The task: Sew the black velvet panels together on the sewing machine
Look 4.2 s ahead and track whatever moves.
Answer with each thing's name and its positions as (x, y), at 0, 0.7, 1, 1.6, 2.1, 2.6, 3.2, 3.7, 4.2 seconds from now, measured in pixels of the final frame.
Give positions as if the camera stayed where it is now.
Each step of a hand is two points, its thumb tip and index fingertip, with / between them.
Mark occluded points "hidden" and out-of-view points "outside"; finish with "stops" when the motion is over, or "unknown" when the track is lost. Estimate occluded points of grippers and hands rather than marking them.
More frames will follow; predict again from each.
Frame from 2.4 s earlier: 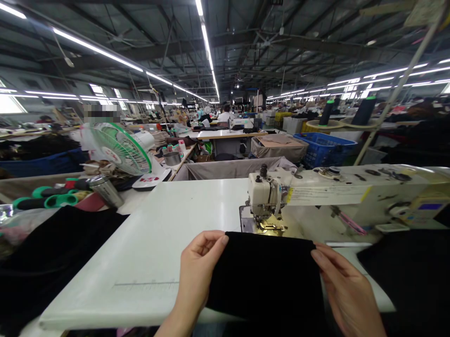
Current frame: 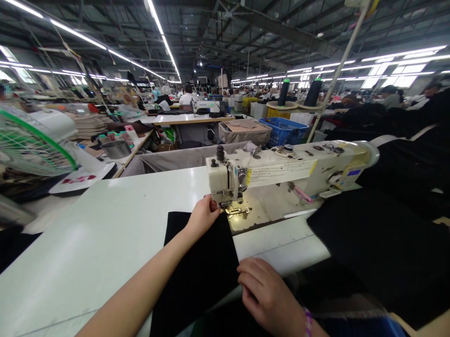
black velvet panel: (197, 270) (196, 227) (194, 211) (187, 199) (182, 241) (184, 237) (181, 241) (181, 228) (180, 159)
black velvet panel: (383, 248) (383, 248) (383, 248) (383, 248) (383, 248) (383, 248) (383, 248) (383, 248) (387, 230)
left hand: (218, 210)/(217, 209) (224, 256)/(234, 247) (220, 234)/(227, 229) (207, 211)/(206, 201) (199, 202)/(200, 200) (207, 195)/(203, 192) (204, 200)/(205, 195) (209, 254)/(214, 232) (202, 219)/(211, 206)
right hand: (251, 286)/(237, 289) (239, 247)/(230, 244) (233, 228)/(226, 225) (234, 240)/(226, 234) (224, 251)/(215, 242) (225, 248)/(215, 241) (226, 249)/(214, 241) (251, 255)/(241, 245) (339, 253)/(342, 244)

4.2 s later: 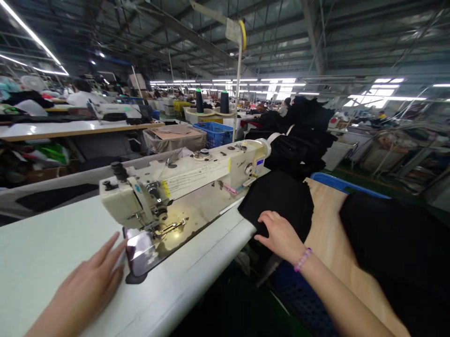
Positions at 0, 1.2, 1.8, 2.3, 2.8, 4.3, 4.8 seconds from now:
black velvet panel: (279, 201) (163, 327) outside outside (140, 317) outside (118, 332)
left hand: (118, 266)/(134, 242) (115, 335)/(125, 306) unknown
right hand: (259, 231)/(259, 223) (216, 286)/(201, 251) unknown

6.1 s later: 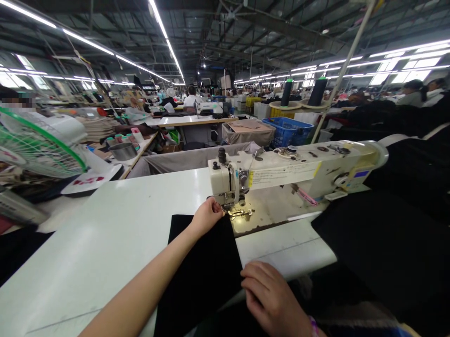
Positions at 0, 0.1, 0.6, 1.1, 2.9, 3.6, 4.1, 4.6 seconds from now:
black velvet panel: (202, 273) (202, 271) (198, 258) (197, 227) (178, 203) stops
black velvet panel: (387, 251) (387, 251) (387, 251) (387, 251) hidden (252, 275) (215, 164) (226, 284)
left hand: (221, 213)/(219, 212) (221, 213)/(219, 211) (232, 269)/(237, 272) (222, 253)/(235, 247) (252, 300)/(265, 247) (217, 235)/(214, 236) unknown
right hand: (253, 289)/(242, 293) (254, 287)/(241, 291) (253, 289)/(238, 289) (240, 248)/(230, 246) unknown

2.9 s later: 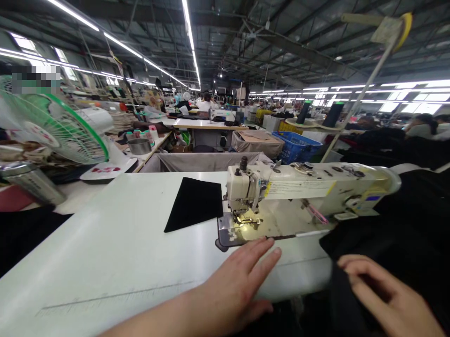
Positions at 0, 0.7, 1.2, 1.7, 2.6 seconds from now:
black velvet panel: hidden (290, 274) (272, 171) (244, 286) (228, 277)
left hand: (264, 307)/(281, 255) (246, 235)/(242, 235) unknown

